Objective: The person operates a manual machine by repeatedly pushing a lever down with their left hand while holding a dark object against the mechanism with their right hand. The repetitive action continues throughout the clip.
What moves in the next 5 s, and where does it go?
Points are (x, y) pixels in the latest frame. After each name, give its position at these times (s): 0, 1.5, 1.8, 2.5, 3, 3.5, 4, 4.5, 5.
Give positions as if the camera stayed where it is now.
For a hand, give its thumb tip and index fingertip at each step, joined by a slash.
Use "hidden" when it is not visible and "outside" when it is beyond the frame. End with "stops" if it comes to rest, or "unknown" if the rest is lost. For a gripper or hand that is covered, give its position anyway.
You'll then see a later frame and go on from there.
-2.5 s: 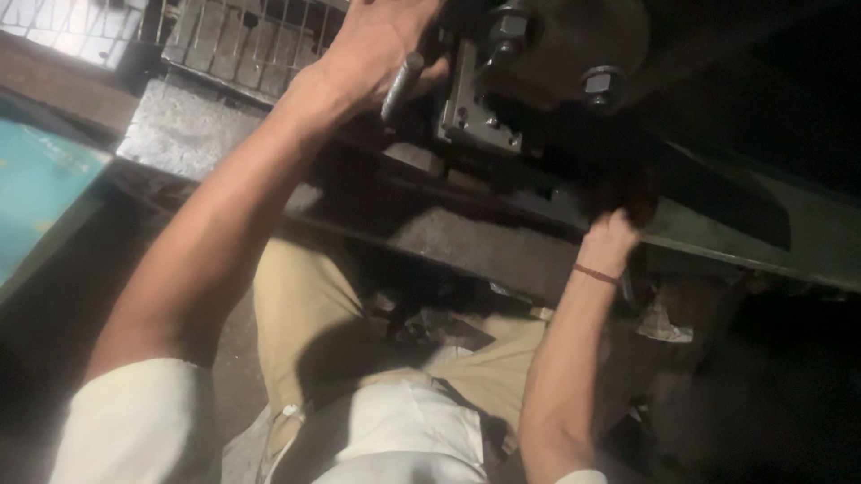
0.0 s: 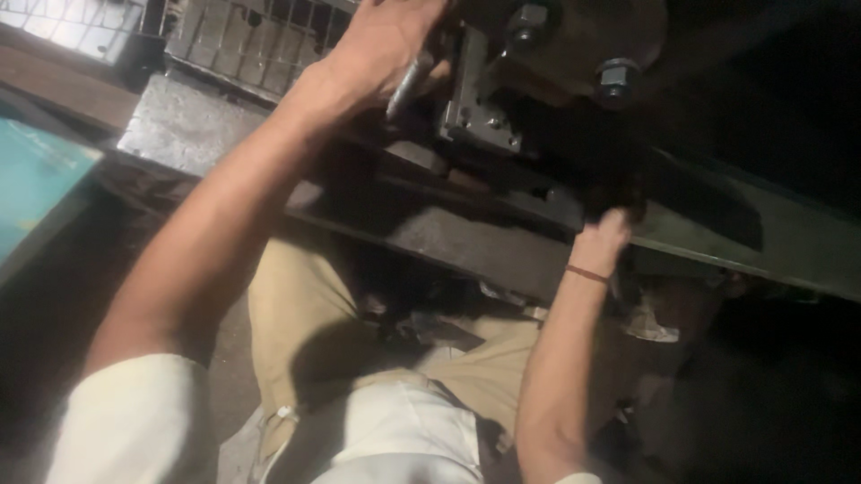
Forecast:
small dark metal piece: (618, 196) (636, 206) (619, 218) (619, 204) (621, 209) (653, 215) (654, 215) (637, 216) (620, 209)
right hand: (636, 184)/(628, 158) (673, 190)/(659, 159) (652, 200)/(647, 169) (638, 190)/(635, 169) (649, 206)/(647, 182) (682, 205)/(675, 182) (688, 198)/(679, 168) (661, 202)/(658, 167) (656, 185)/(640, 140)

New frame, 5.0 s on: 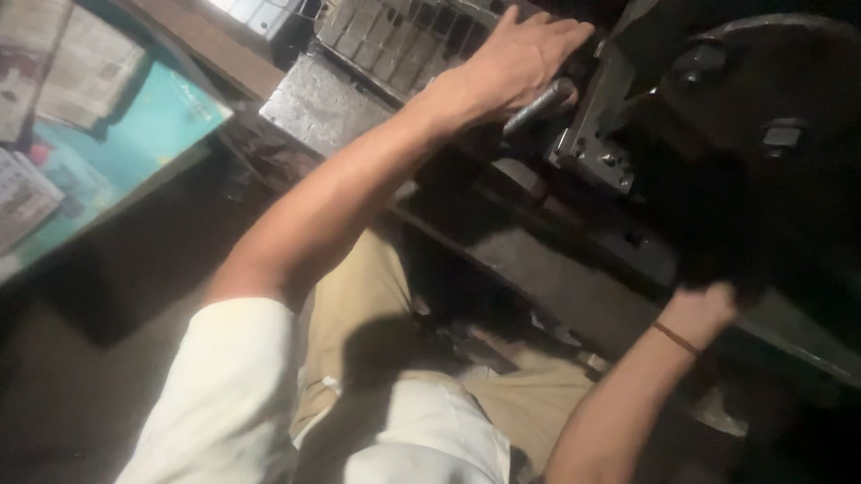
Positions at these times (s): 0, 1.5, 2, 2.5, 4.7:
small dark metal piece: (720, 269) (747, 282) (744, 282) (734, 293) (743, 284)
left hand: (569, 94)/(584, 22) (576, 96)/(589, 40) unknown
right hand: (770, 253)/(761, 203) (795, 266)/(791, 243) (794, 280)/(786, 247) (777, 282)/(774, 252) (781, 267)/(775, 241)

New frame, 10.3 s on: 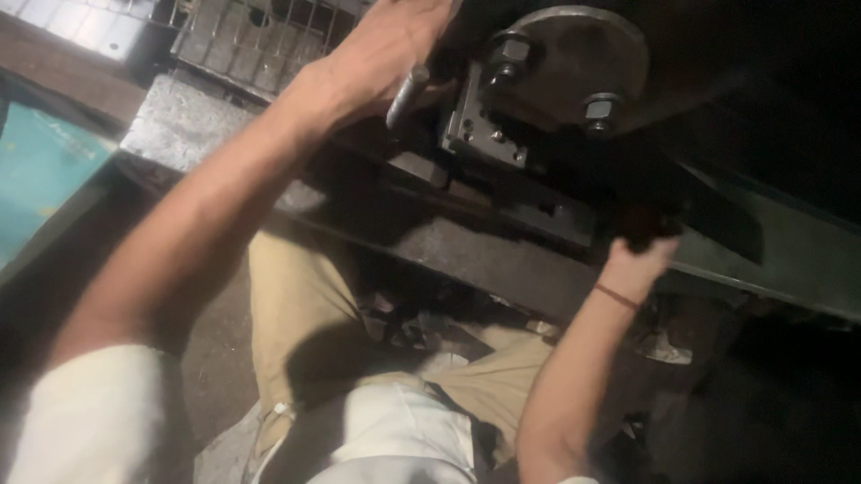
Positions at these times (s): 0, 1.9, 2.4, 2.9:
small dark metal piece: (648, 223) (626, 206) (639, 212) (656, 223)
right hand: (669, 205)/(665, 180) (648, 188)/(645, 167) (669, 209)/(669, 182) (705, 205)/(692, 174)

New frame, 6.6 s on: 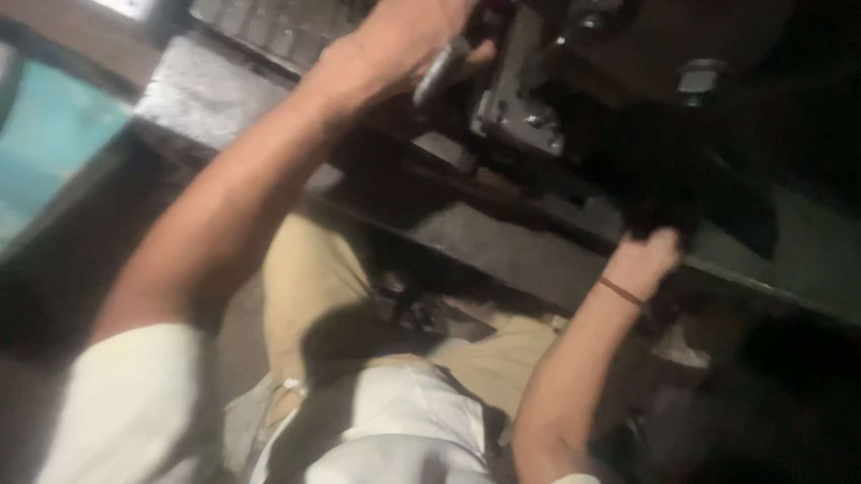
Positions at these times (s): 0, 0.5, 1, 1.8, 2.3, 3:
metal wire grid rack: hidden (284, 21) (280, 9) (259, 18) (262, 29) hidden
small dark metal piece: (659, 215) (654, 203) (658, 201) (690, 224) (692, 218) (662, 204)
right hand: (699, 199)/(703, 171) (686, 186)/(691, 165) (690, 195)/(687, 167) (745, 214)/(731, 182) (733, 207)/(734, 173) (716, 192)/(720, 159)

